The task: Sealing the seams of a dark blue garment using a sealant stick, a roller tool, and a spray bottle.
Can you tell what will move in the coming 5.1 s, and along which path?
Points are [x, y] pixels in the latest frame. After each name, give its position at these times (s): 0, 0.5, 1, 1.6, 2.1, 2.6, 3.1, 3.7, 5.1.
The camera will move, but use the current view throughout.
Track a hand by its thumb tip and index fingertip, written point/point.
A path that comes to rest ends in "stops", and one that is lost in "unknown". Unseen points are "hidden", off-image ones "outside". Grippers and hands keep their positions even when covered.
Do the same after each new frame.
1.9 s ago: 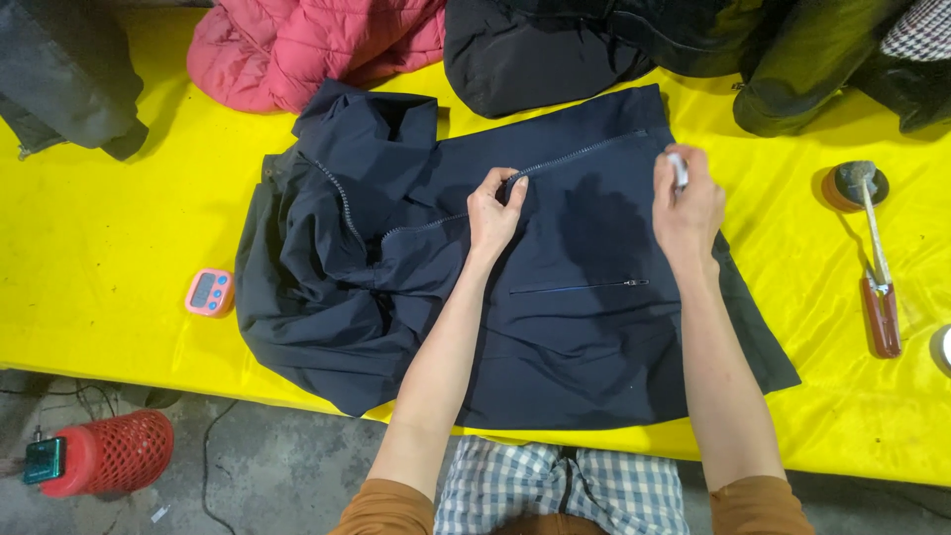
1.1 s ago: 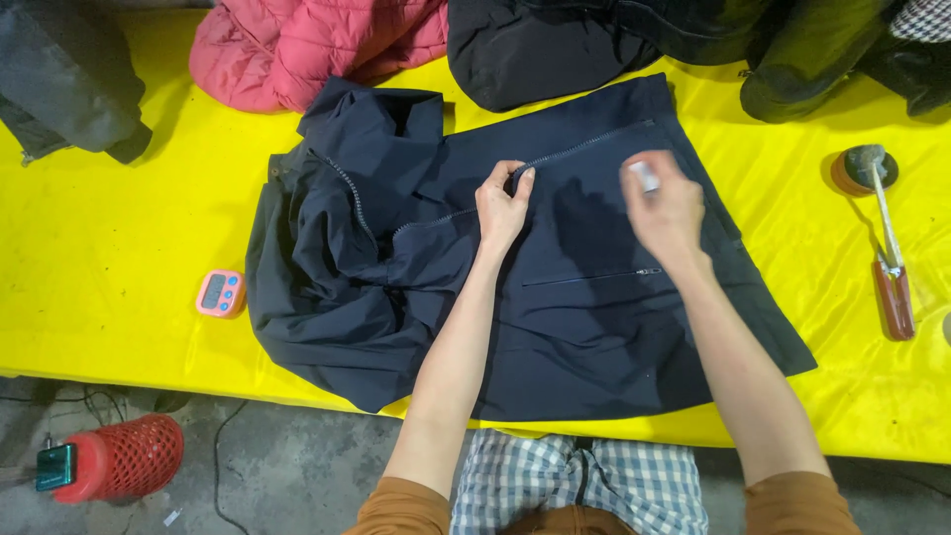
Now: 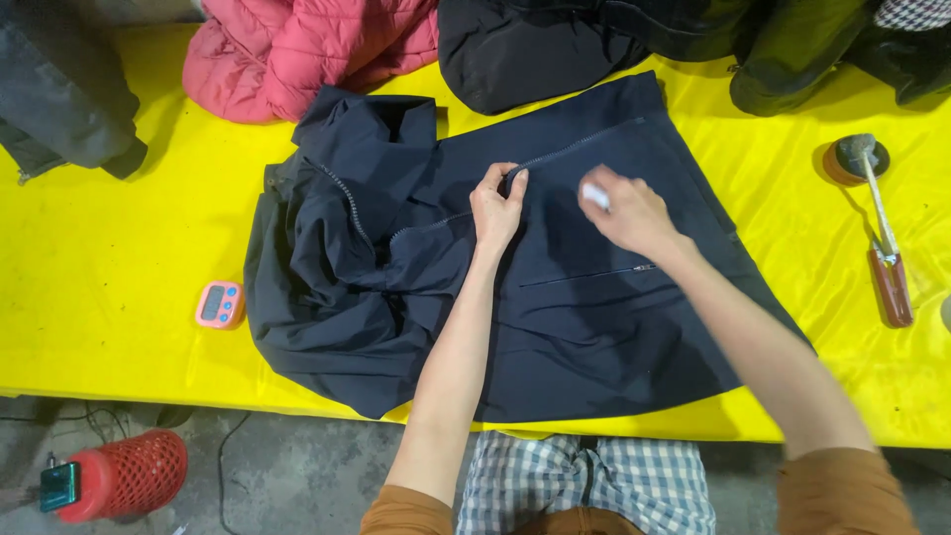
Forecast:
small white sealant stick: [596, 196] [702, 158] [570, 177] [712, 175] [594, 155] [639, 177] [657, 120] [658, 169] [588, 159]
right hand: [585, 193]/[585, 181] [693, 157]/[698, 138] [559, 175]/[560, 163] [681, 186]/[687, 173] [582, 162]/[582, 149] [620, 184]/[621, 174] [635, 120]/[640, 115] [646, 163]/[648, 156] [577, 162]/[578, 152]

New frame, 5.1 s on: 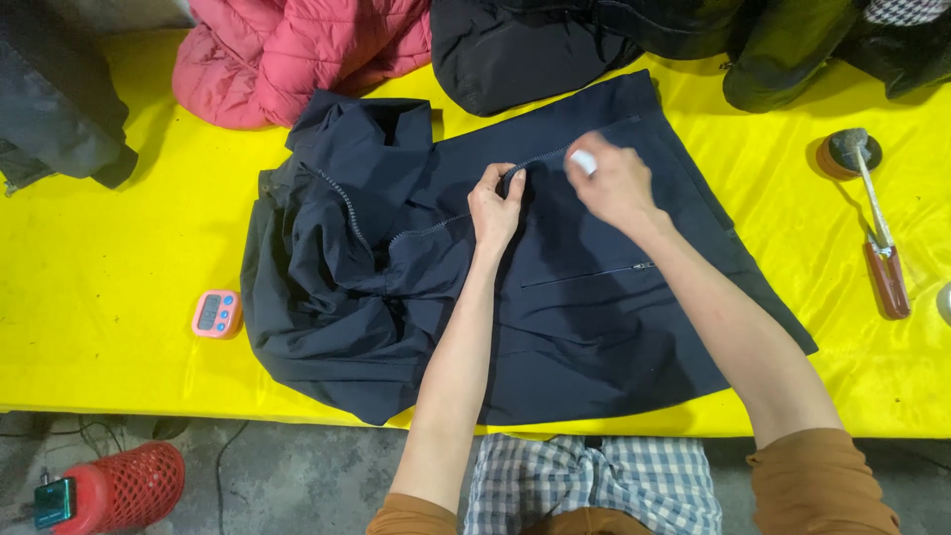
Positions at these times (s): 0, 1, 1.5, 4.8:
small white sealant stick: [584, 162] [598, 233] [577, 162] hidden
right hand: [573, 165]/[574, 155] [588, 232]/[584, 220] [568, 154]/[568, 142] unknown

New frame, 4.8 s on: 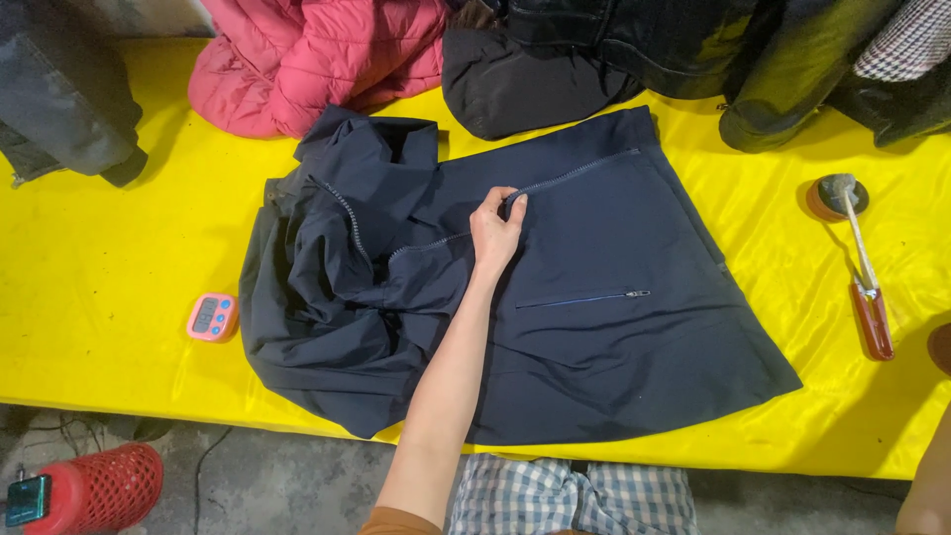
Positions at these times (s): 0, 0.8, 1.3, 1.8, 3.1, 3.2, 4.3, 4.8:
wooden-handled tool with round grey head: [856, 232] [856, 232] [850, 230] [858, 232] [855, 201] [777, 190] [663, 227] [670, 228]

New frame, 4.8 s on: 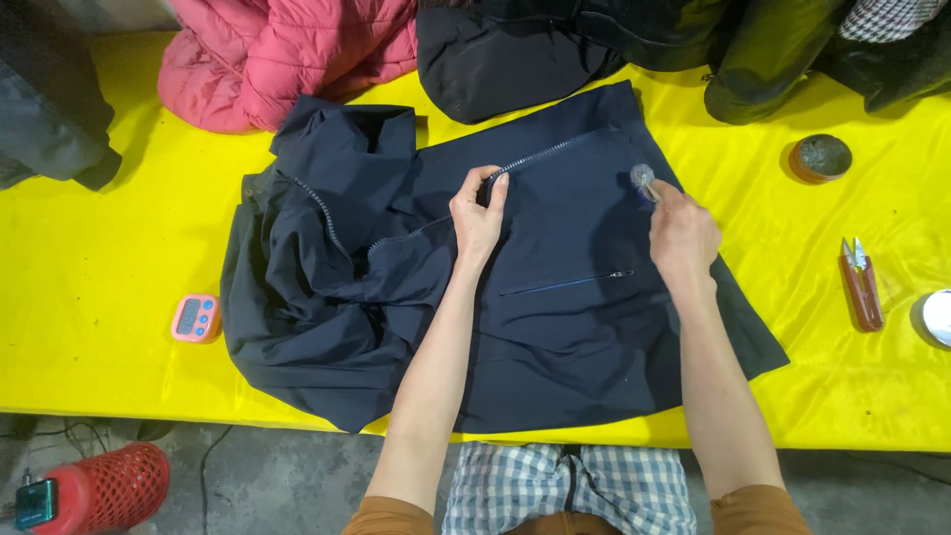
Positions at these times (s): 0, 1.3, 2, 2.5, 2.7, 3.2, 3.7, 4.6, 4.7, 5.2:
wooden-handled tool with round grey head: [664, 210] [563, 220] [571, 233] [564, 226] [569, 230] [581, 232] [655, 224] [589, 230] [576, 231] [570, 206]
left hand: [503, 175]/[502, 169] [552, 200]/[547, 172] [552, 207]/[549, 180] [549, 202]/[551, 187] [556, 207]/[553, 190] [559, 212]/[565, 178] [553, 203]/[546, 180] [551, 247]/[520, 176] [541, 239]/[520, 177] [503, 206]/[512, 184]
right hand: [657, 210]/[646, 187] [570, 229]/[568, 186] [570, 229]/[568, 194] [564, 226]/[560, 192] [565, 233]/[554, 198] [554, 225]/[557, 208] [623, 219]/[626, 205] [569, 222]/[566, 203] [553, 225]/[546, 207] [551, 198]/[550, 186]

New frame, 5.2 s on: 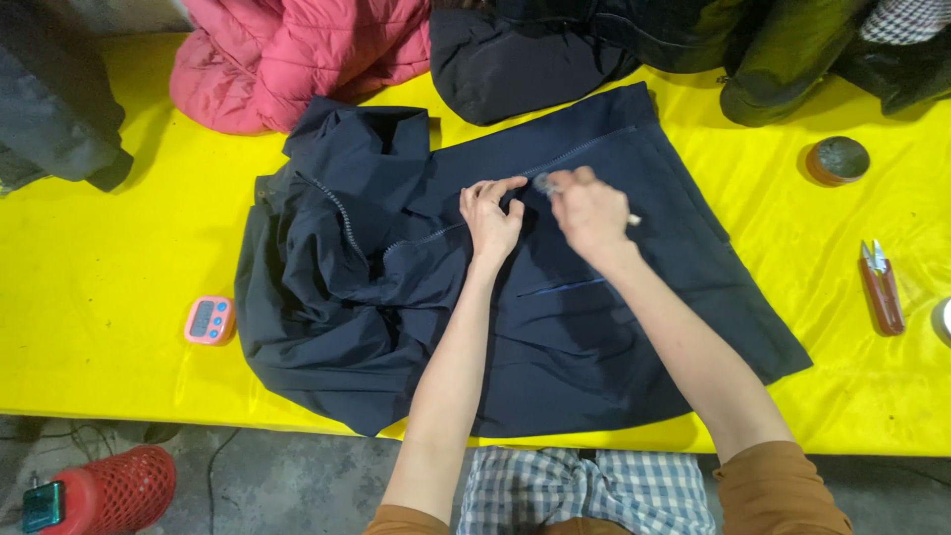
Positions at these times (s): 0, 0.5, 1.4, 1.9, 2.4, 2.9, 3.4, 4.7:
wooden-handled tool with round grey head: [585, 202] [616, 182] [672, 205] [675, 240] [640, 256] [589, 221] [616, 239] [625, 226]
left hand: [515, 204]/[524, 182] [513, 201]/[523, 178] [512, 197]/[521, 175] [514, 195]/[522, 173] [514, 192]/[522, 171] stops
right hand: [564, 195]/[563, 183] [595, 173]/[594, 164] [637, 202]/[633, 182] [642, 236]/[637, 218] [609, 254]/[602, 234] [560, 224]/[554, 208] [588, 239]/[580, 223] [594, 223]/[585, 206]

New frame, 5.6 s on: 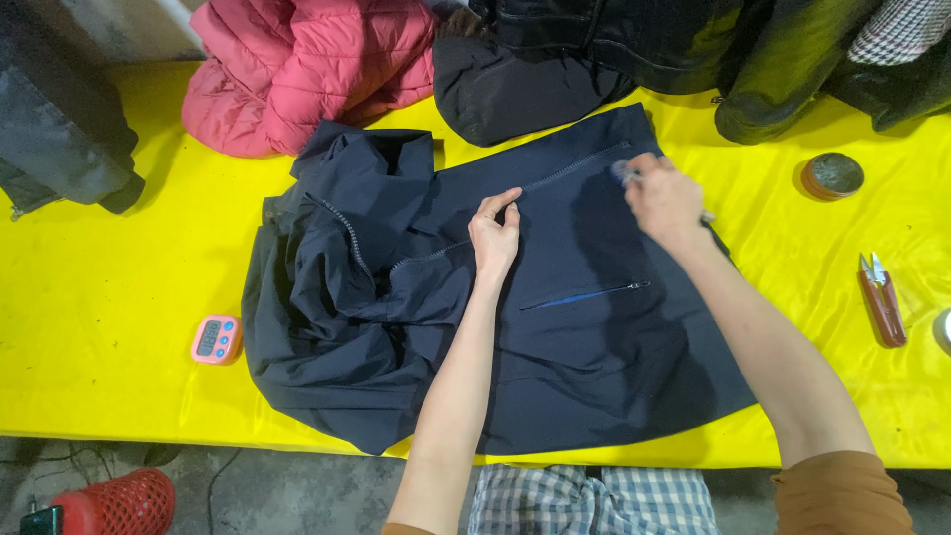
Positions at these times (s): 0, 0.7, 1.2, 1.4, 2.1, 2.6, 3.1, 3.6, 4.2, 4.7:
wooden-handled tool with round grey head: [660, 195] [674, 215] [599, 243] [684, 227] [706, 259] [645, 278] [581, 265] [607, 263] [604, 240] [689, 227]
right hand: [629, 187]/[628, 168] [643, 204]/[644, 185] [573, 237]/[568, 220] [651, 216]/[653, 199] [670, 245]/[672, 227] [616, 270]/[611, 250] [552, 263]/[545, 245] [580, 260]/[571, 242] [580, 237]/[576, 217] [657, 219]/[656, 198]

